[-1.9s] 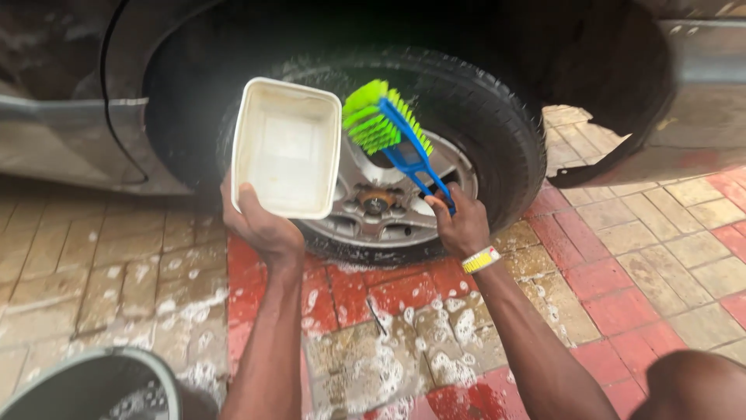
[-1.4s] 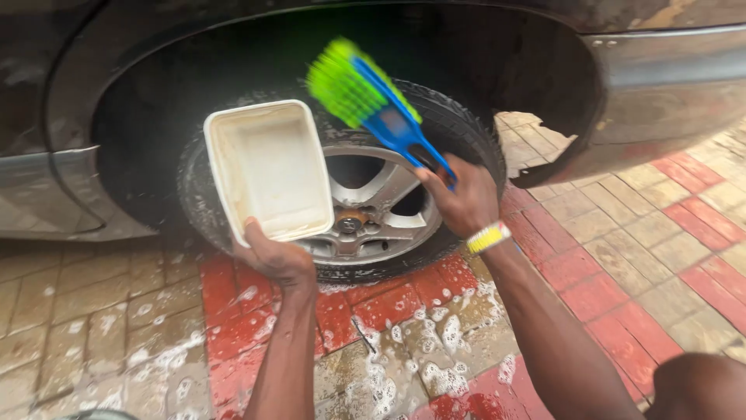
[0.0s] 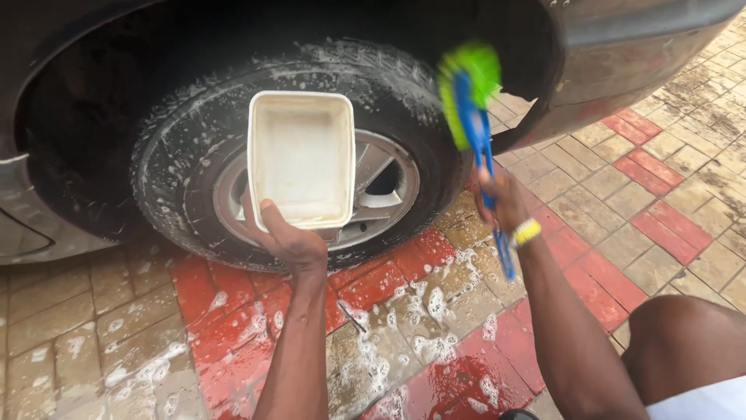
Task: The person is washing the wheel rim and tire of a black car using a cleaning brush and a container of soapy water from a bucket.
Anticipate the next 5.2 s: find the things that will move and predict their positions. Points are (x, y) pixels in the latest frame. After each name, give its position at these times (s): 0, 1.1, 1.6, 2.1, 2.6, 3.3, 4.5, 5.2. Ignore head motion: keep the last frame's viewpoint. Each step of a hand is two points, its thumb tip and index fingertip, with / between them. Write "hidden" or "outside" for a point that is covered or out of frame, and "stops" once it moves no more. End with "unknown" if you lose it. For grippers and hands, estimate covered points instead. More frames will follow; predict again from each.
white rectangular plastic container: (302, 160) (223, 156) (206, 161) (190, 170) (224, 187) (220, 192) (136, 276) (122, 312)
blue long-handled brush with green bristles: (483, 157) (384, 165) (391, 181) (376, 191) (365, 187) (329, 171) (272, 180) (268, 226)
left hand: (265, 200)/(265, 170) (190, 210)/(193, 181) (173, 217)/(173, 185) (146, 223)/(146, 191) (175, 221)/(171, 197) (172, 218)/(176, 201) (77, 279)/(50, 308) (60, 312)/(50, 347)
right hand: (481, 174)/(478, 189) (392, 183)/(410, 194) (391, 206)/(410, 226) (377, 216)/(391, 225) (362, 204)/(382, 221) (336, 188)/(364, 204) (267, 196)/(279, 171) (264, 233)/(293, 229)

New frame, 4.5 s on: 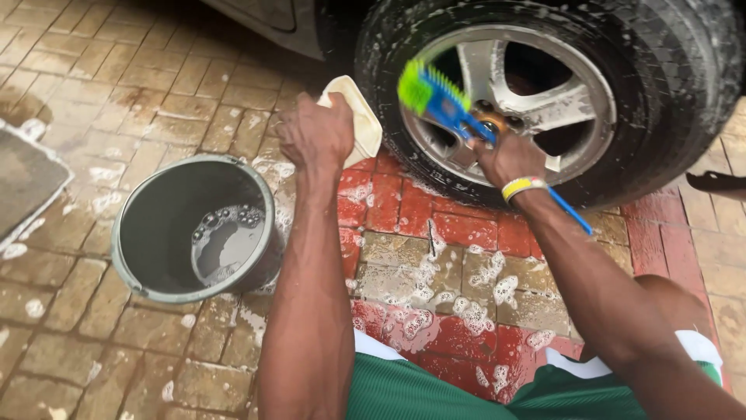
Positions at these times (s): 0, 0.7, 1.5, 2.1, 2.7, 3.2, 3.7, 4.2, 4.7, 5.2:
white rectangular plastic container: (356, 120) (332, 135) (268, 156) (219, 242) (226, 245) (211, 193) (236, 211) (252, 243) (230, 212) (244, 208)
blue long-handled brush with green bristles: (480, 132) (435, 169) (373, 203) (370, 226) (336, 208) (305, 164) (304, 179) (287, 179) (251, 198) (251, 198)
left hand: (333, 92)/(302, 101) (313, 103)/(285, 123) (239, 131)/(216, 151) (213, 256)/(189, 287) (226, 252)/(220, 280) (192, 195)/(206, 220) (232, 217)/(233, 236) (254, 247)/(249, 260) (226, 222)/(237, 228) outside
right hand: (468, 140)/(488, 131) (429, 172)/(449, 188) (364, 206)/(370, 216) (357, 236)/(353, 209) (316, 219)/(324, 188) (290, 164)/(292, 150) (289, 172)/(295, 163) (276, 175)/(278, 163) (270, 160)/(275, 159) outside

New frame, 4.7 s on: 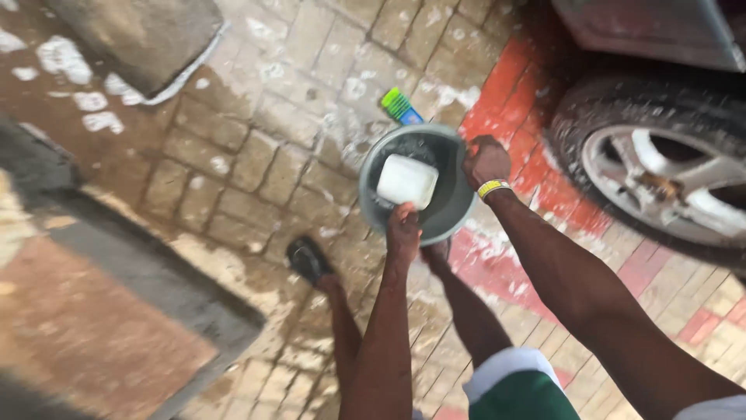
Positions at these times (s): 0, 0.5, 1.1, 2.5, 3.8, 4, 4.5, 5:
white rectangular plastic container: (407, 182) (236, 180) stops
left hand: (411, 213)/(412, 208) (287, 260)/(271, 227) unknown
right hand: (470, 149)/(473, 143) (337, 196)/(344, 182) unknown

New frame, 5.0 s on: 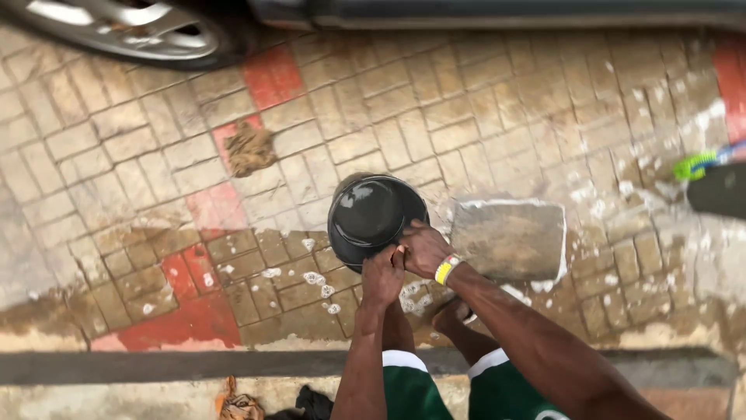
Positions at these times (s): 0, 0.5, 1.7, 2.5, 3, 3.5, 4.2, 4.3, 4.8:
black bucket with wire handle: (377, 223) (453, 241) (660, 231) outside outside outside outside outside outside
left hand: (399, 247)/(401, 253) (529, 254)/(514, 263) outside outside outside outside outside outside outside
right hand: (399, 252)/(410, 255) (519, 263)/(525, 265) outside outside outside outside outside outside outside

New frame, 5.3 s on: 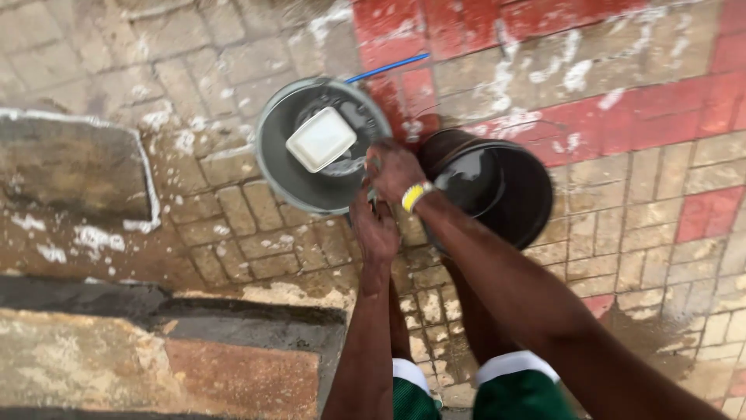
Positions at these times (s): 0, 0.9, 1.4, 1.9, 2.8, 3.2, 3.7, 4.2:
white rectangular plastic container: (321, 139) (299, 129) (314, 161) (492, 192) (454, 202) (514, 271) (709, 383) outside
left hand: (379, 200)/(366, 180) (311, 154)/(299, 142) (310, 165)/(332, 160) (429, 180)/(432, 169) (451, 223)/(440, 208) (510, 286)/(497, 260) outside/(666, 381) outside
right hand: (368, 166)/(371, 159) (324, 130)/(332, 126) (332, 188)/(347, 154) (517, 183)/(543, 173) (476, 196)/(482, 176) (525, 245)/(519, 223) (732, 381)/(733, 346) outside

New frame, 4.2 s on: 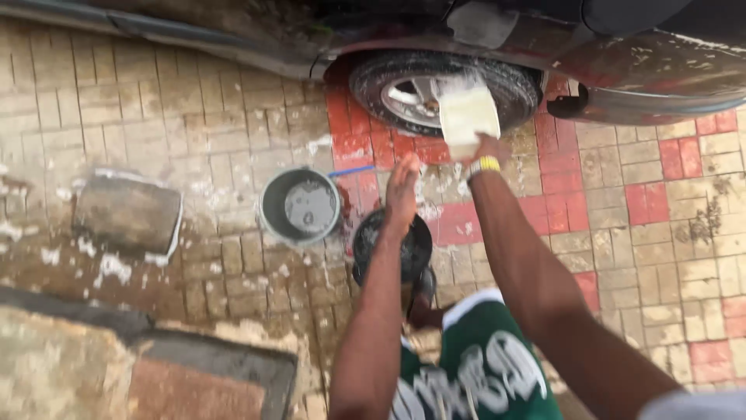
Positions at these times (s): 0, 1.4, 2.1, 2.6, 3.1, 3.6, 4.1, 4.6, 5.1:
white rectangular plastic container: (469, 118) (494, 147) (548, 202) (524, 149) (546, 164) (528, 187) (455, 222) (396, 256) (379, 246)
left hand: (415, 165)/(410, 153) (474, 193)/(465, 181) (496, 214)/(488, 201) (518, 199)/(501, 187) (523, 180)/(516, 172) (512, 205)/(506, 199) (445, 244)/(435, 237) (379, 272)/(373, 263) (379, 264)/(373, 258)
right hand: (480, 129)/(503, 147) (513, 137)/(500, 140) (574, 206)/(566, 202) (536, 131)/(521, 134) (556, 141)/(547, 148) (546, 177)/(550, 165) (479, 216)/(474, 203) (411, 252)/(415, 232) (385, 249)/(394, 234)

